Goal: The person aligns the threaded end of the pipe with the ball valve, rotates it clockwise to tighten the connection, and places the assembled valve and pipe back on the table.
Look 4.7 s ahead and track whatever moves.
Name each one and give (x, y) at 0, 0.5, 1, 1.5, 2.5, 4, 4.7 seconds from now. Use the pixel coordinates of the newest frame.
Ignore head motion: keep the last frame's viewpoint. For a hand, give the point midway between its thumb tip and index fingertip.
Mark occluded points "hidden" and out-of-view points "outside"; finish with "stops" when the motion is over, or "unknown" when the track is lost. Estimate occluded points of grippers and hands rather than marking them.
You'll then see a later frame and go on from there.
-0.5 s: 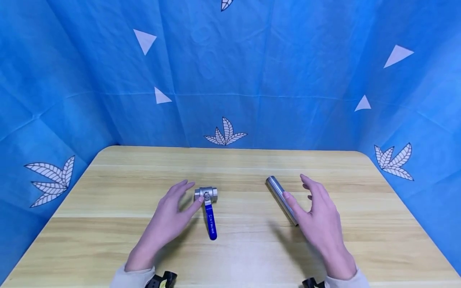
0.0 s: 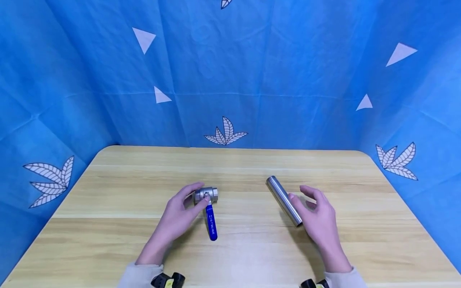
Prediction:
metal ball valve with blue handle: (207, 197) (207, 197) (207, 197) (207, 197) (202, 192) (221, 200) (218, 199)
threaded steel pipe: (285, 201) (285, 201) (284, 199) (283, 197) (280, 195) (265, 200) (261, 200)
left hand: (201, 192) (197, 196) (200, 196) (202, 195) (196, 192) (217, 200) (214, 198)
right hand: (293, 190) (292, 197) (284, 206) (283, 205) (289, 200) (278, 201) (274, 200)

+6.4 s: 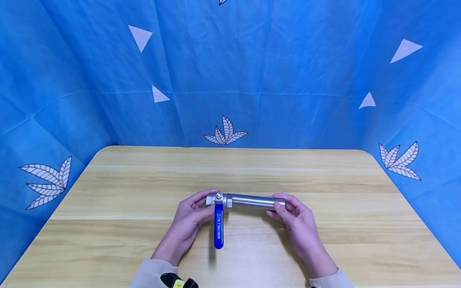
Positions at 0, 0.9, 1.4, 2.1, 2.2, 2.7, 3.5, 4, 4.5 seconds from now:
right hand: (270, 202) (276, 198) (277, 198) (275, 199) (276, 199) (279, 191) (273, 197) (271, 204) (269, 204)

